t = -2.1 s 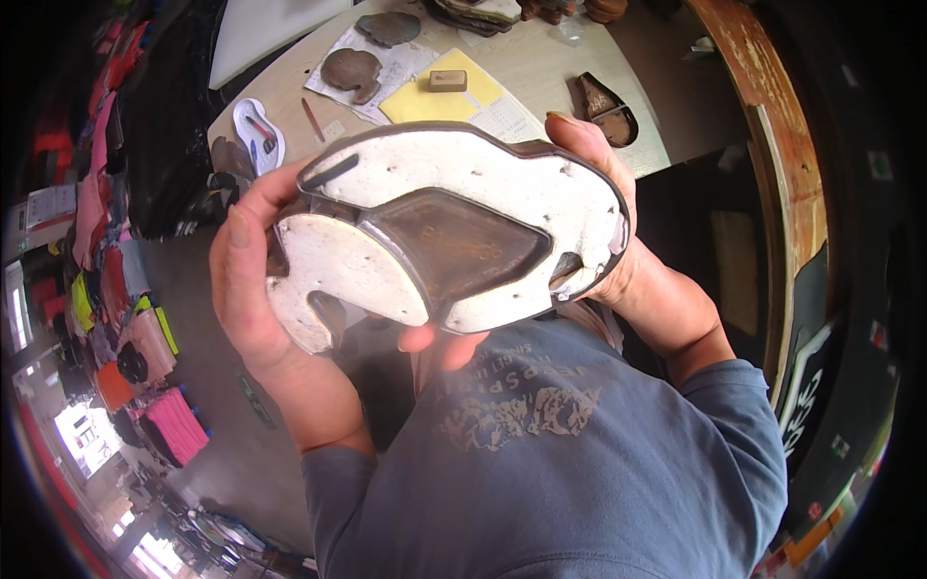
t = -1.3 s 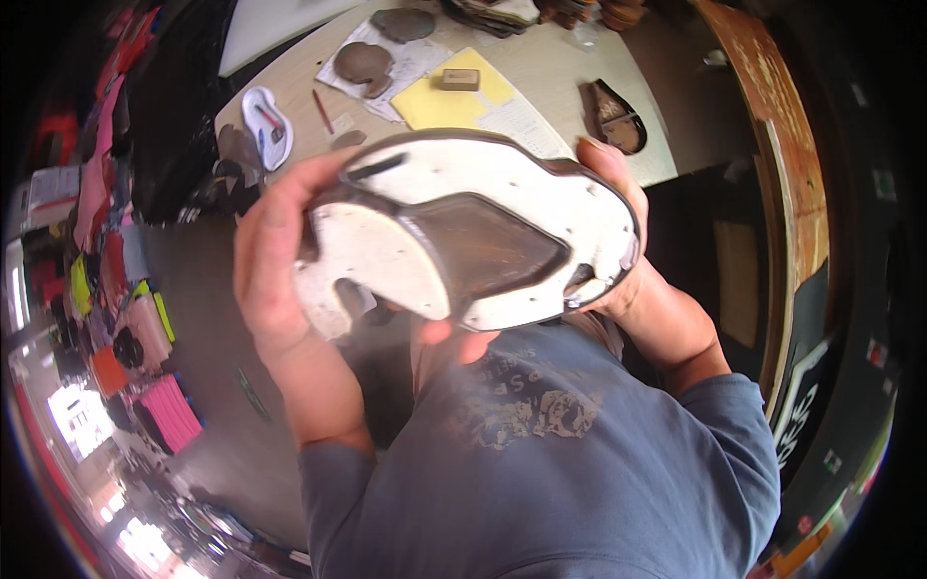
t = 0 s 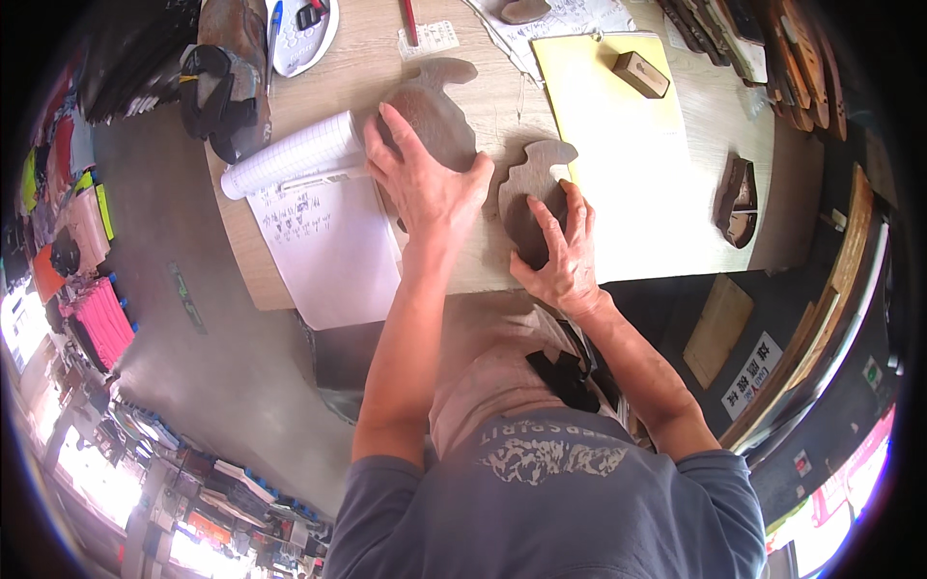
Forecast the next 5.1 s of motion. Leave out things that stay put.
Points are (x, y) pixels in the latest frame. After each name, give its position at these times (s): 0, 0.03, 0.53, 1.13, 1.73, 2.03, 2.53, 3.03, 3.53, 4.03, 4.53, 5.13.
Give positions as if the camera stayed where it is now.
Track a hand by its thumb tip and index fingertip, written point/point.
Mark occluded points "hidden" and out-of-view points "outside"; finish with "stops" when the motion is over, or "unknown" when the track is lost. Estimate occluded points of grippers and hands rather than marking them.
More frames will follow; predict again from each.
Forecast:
metal cutting die with large white foam pads: (533, 200) (534, 199) (552, 209) stops
metal cutting die with small white foam blocks: (430, 127) (431, 126) (432, 146) (572, 246) (688, 442) (712, 502) (731, 504) (711, 483) (665, 458) (663, 460) (589, 434) (648, 498)
left hand: (478, 159)/(378, 108) (477, 160)/(378, 107) (482, 192)/(365, 113) (609, 305)/(537, 153) (667, 498)/(667, 566) outside outside outside (648, 493)/(637, 544) (651, 479)/(620, 541) (589, 538)/(569, 273) (390, 548)/(762, 376)
right hand: (523, 254)/(532, 196) (523, 254)/(532, 196) (522, 264)/(551, 191) (674, 330)/(559, 226) (738, 424)/(659, 341) (759, 418)/(704, 409) (788, 413)/(746, 396) (780, 408)/(726, 375) (747, 421)/(675, 364) (747, 438)/(666, 386) (733, 464)/(675, 338) (763, 454)/(775, 378)

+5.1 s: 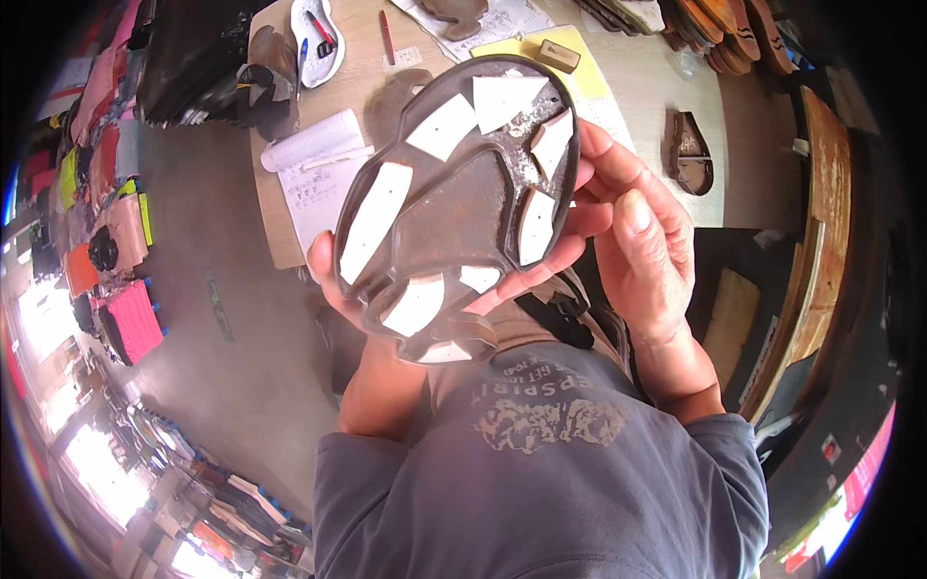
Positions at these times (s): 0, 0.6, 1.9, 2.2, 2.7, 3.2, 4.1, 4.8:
metal cutting die with large white foam pads: (484, 145) (484, 145) (484, 145) (484, 145) (484, 145) (469, 150) (400, 114) (423, 108)
metal cutting die with small white foam blocks: (456, 210) (486, 215) (539, 223) (580, 221) (546, 192) (408, 244) (364, 206) (639, 392)
right hand: (621, 204)/(573, 124) (643, 233)/(609, 144) (564, 234)/(598, 182) (594, 236)/(605, 214) (573, 202)/(584, 179) (480, 207)/(497, 148) (395, 140)/(430, 103) (620, 427)/(648, 351)

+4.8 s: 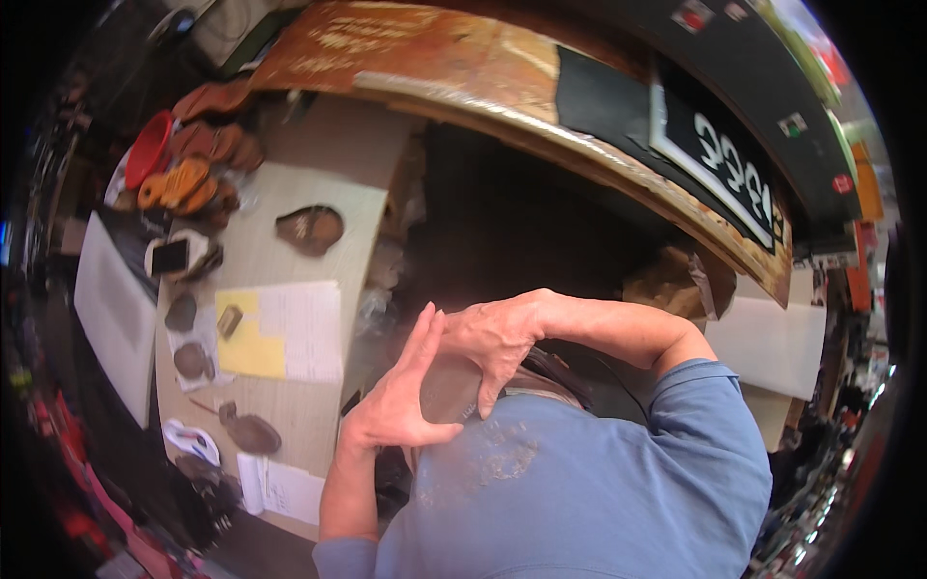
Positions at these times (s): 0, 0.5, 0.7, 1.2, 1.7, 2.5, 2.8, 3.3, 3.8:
metal cutting die with small white foam blocks: (449, 384) (586, 314) (614, 267) (719, 189) (710, 157) (708, 143) (697, 133) (695, 140) (772, 208)
left hand: (454, 431)/(434, 311) (562, 352)/(606, 276) (653, 182)/(650, 163) (623, 179)/(619, 176) (643, 149)/(643, 148) (658, 146)/(664, 118) (655, 143)/(662, 113) (659, 141)/(659, 116) (659, 129)/(649, 112)
right hand: (488, 411)/(422, 355) (565, 359)/(542, 280) (611, 325)/(602, 251) (707, 221)/(717, 205) (704, 188)/(720, 156) (706, 177)/(711, 140) (691, 164)/(701, 131) (689, 171)/(702, 136) (761, 216)/(771, 217)

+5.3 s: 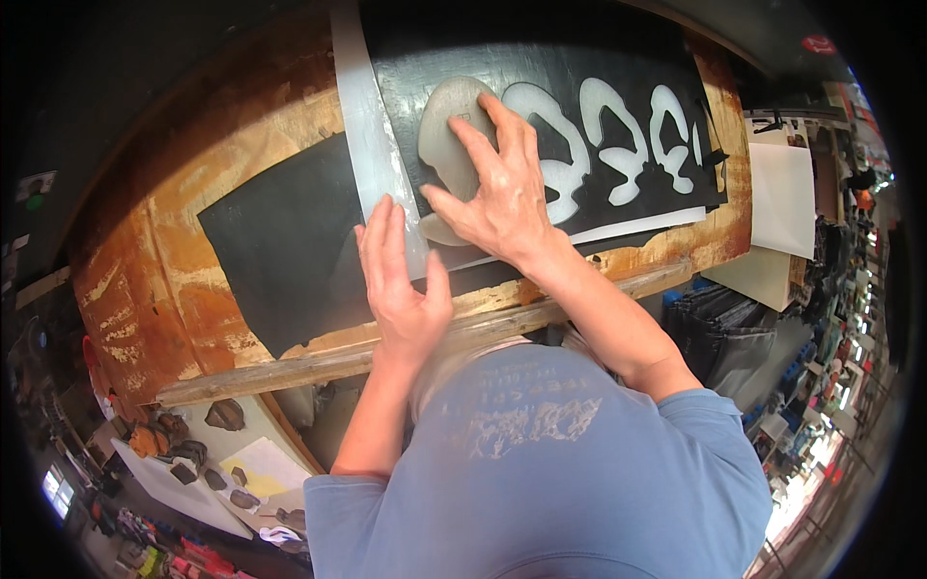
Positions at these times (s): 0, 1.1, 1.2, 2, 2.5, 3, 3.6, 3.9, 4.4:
metal cutting die with small white foam blocks: (458, 152) (445, 164) (442, 164) (429, 164) stops
worn wooden sliding press tray: (384, 239) (384, 239) (384, 239) (416, 269) (466, 235) (501, 163) (483, 146) (471, 137) (469, 135)
left hand: (426, 255)/(403, 208) (434, 274)/(413, 220) (427, 275)/(408, 223) (412, 313)/(413, 309) (438, 286)/(432, 304) (424, 242)/(414, 258) (530, 160)/(506, 178) (517, 152)/(490, 169) (537, 131)/(524, 154)
right hand: (438, 189)/(458, 124) (474, 253)/(494, 154) (474, 252)/(491, 153) (549, 208)/(558, 195) (564, 198)/(572, 189) (591, 229)/(592, 225) (804, 170)/(810, 175) (796, 147)/(804, 151) (804, 157)/(808, 160)

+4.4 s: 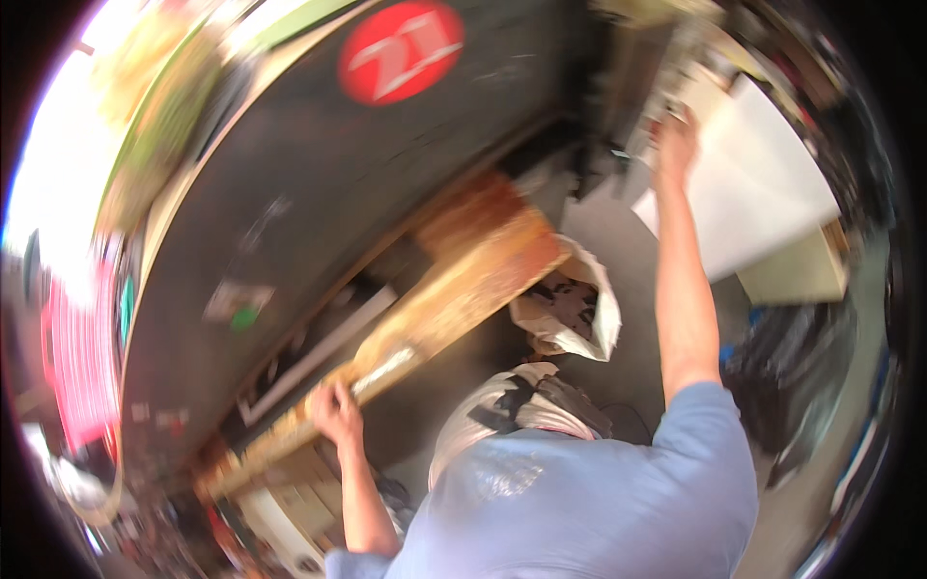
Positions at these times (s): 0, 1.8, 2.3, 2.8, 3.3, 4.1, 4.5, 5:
metal cutting die with small white foam blocks: (289, 426) (289, 426) (287, 417) (297, 399) (305, 411) stops
glossy black sheet with cutouts: (311, 340) (311, 340) (311, 340) (311, 340) (325, 367) (307, 384) (302, 390) (300, 399)
worn wooden sliding press tray: (348, 379) (332, 399) (338, 443) stops
left hand: (337, 382)/(338, 399) (317, 410)/(315, 415) (293, 461)/(285, 445) (286, 435)/(289, 423) (274, 404)/(282, 395) (283, 422)/(284, 408) (284, 431)/(287, 418) (283, 429)/(283, 419)
right hand: (664, 113)/(681, 104) (379, 335)/(385, 333) (308, 454)/(278, 425) (300, 428)/(302, 384) (289, 405)/(289, 384) (279, 404)/(288, 405) (280, 379)/(287, 385) (315, 438)/(315, 425)

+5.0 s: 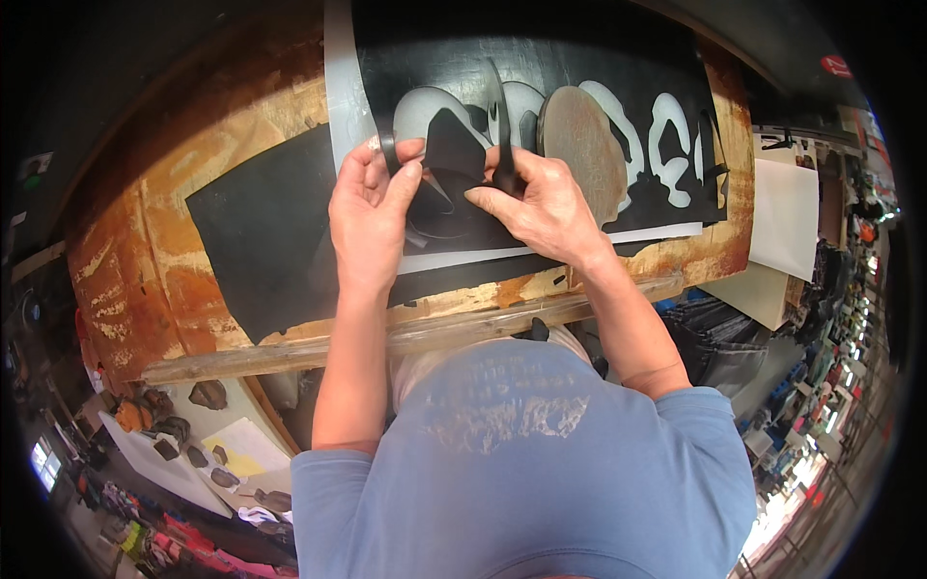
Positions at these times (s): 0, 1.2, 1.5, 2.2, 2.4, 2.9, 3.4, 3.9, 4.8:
metal cutting die with small white foam blocks: (582, 156) (582, 156) (582, 156) (616, 100) (613, 96) (616, 202) (415, 102) (415, 105) hidden
glossy black sheet with cutouts: (536, 123) (530, 105) (530, 105) (539, 116) (535, 124) (542, 167) stops
worn wooden sliding press tray: (394, 224) (394, 224) (394, 224) (394, 224) (394, 224) (394, 224) (394, 224) (394, 224) (426, 235)
black horseshoe-shaped cut piece: (501, 138) (331, 186) (271, 227) (260, 220) (260, 220) (260, 220) (260, 220) (260, 220) hidden
left hand: (404, 159)/(394, 139) (285, 191)/(318, 182) (245, 221)/(245, 212) (515, 254)/(530, 217) (509, 268)/(521, 235) (420, 239)/(423, 199) (393, 203)/(356, 154) (386, 210)/(370, 164) (472, 269)/(456, 280)
right hand: (478, 198)/(482, 174) (383, 212)/(380, 187) (436, 186)/(442, 134) (595, 124)/(623, 78) (597, 117)/(622, 78) (590, 222)/(622, 174) (403, 135)/(427, 73) (408, 149)/(440, 81) (643, 189)/(636, 200)

